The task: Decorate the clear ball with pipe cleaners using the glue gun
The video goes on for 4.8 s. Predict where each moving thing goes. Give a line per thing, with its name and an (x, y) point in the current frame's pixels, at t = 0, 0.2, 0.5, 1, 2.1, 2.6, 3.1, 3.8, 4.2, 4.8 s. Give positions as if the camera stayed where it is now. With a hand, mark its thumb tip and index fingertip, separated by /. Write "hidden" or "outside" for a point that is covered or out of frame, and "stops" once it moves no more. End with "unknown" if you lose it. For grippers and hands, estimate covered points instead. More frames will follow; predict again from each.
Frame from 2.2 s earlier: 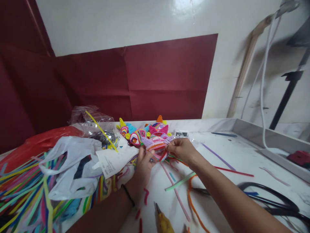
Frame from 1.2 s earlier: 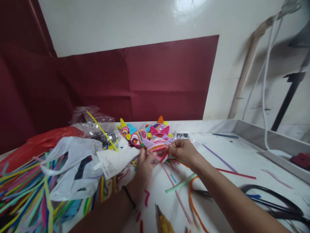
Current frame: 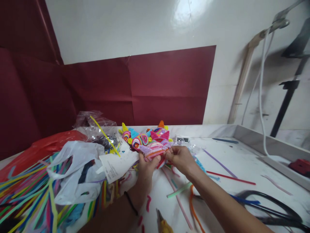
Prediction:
right hand: (165, 154)/(170, 158) (165, 153)/(170, 159) (165, 153)/(169, 159) (164, 155)/(168, 160) (164, 158)/(167, 162) (162, 157)/(166, 160) (162, 159)/(165, 161) (164, 158)/(163, 161) (161, 158)/(161, 161) (161, 159)/(159, 161)

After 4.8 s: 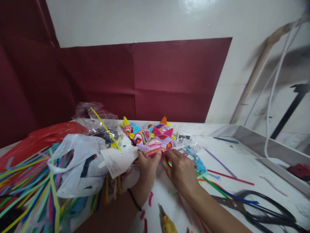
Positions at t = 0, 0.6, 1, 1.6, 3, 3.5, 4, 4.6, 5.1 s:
right hand: (165, 157)/(163, 159) (165, 156)/(164, 161) (166, 157)/(165, 163) (164, 159)/(166, 160) (164, 155)/(169, 155) (168, 155)/(170, 154) (165, 157)/(170, 154) (165, 158)/(169, 154) (166, 154)/(172, 153)

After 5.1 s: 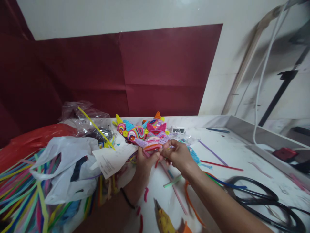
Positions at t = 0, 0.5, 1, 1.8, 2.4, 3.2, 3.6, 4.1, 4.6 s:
right hand: (158, 150)/(165, 148) (159, 150)/(164, 150) (160, 150)/(164, 151) (162, 148)/(166, 150) stops

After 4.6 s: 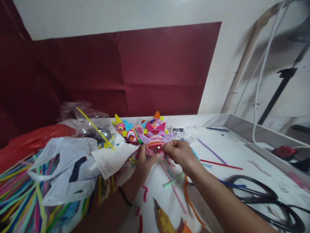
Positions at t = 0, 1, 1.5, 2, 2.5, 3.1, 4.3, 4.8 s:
yellow glue gun: (166, 223) (166, 223) (166, 223) (166, 223) (166, 223) (166, 223) outside (192, 219)
left hand: (159, 153)/(153, 141) (158, 152)/(153, 144) (158, 153)/(152, 144) (158, 153)/(152, 143) (157, 153)/(152, 144) (157, 153)/(151, 144) (156, 149)/(149, 143) (153, 149)/(149, 143)
right hand: (162, 146)/(168, 151) (162, 147)/(167, 152) (163, 148)/(166, 153) (162, 149)/(167, 153) (161, 149)/(166, 151) (159, 151)/(164, 152) outside unknown

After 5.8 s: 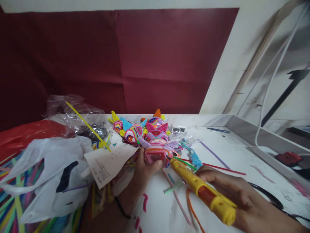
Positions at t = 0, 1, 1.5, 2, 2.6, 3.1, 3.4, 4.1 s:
yellow glue gun: (202, 188) (199, 182) (202, 178) (202, 180) (202, 181) (202, 183) (201, 186) (204, 189)
right hand: (214, 212)/(195, 187) (218, 210)/(194, 182) (228, 211)/(199, 188) (228, 217)/(199, 188) (227, 222)/(203, 194) (222, 213)/(201, 193) (225, 221)/(200, 195) (225, 223)/(201, 191)

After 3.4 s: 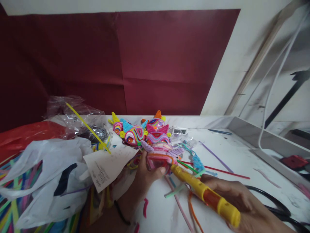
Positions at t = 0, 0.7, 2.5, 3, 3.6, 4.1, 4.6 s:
clear ball decorated with pink and purple pipe cleaners: (159, 157) (160, 157) (154, 153) stops
yellow glue gun: (205, 192) (208, 196) hidden outside stops
left hand: (164, 167)/(155, 147) (164, 167)/(156, 149) (160, 159)/(148, 144) (160, 158)/(149, 146) (160, 158)/(147, 144) (161, 159)/(150, 147) (161, 160)/(150, 148)

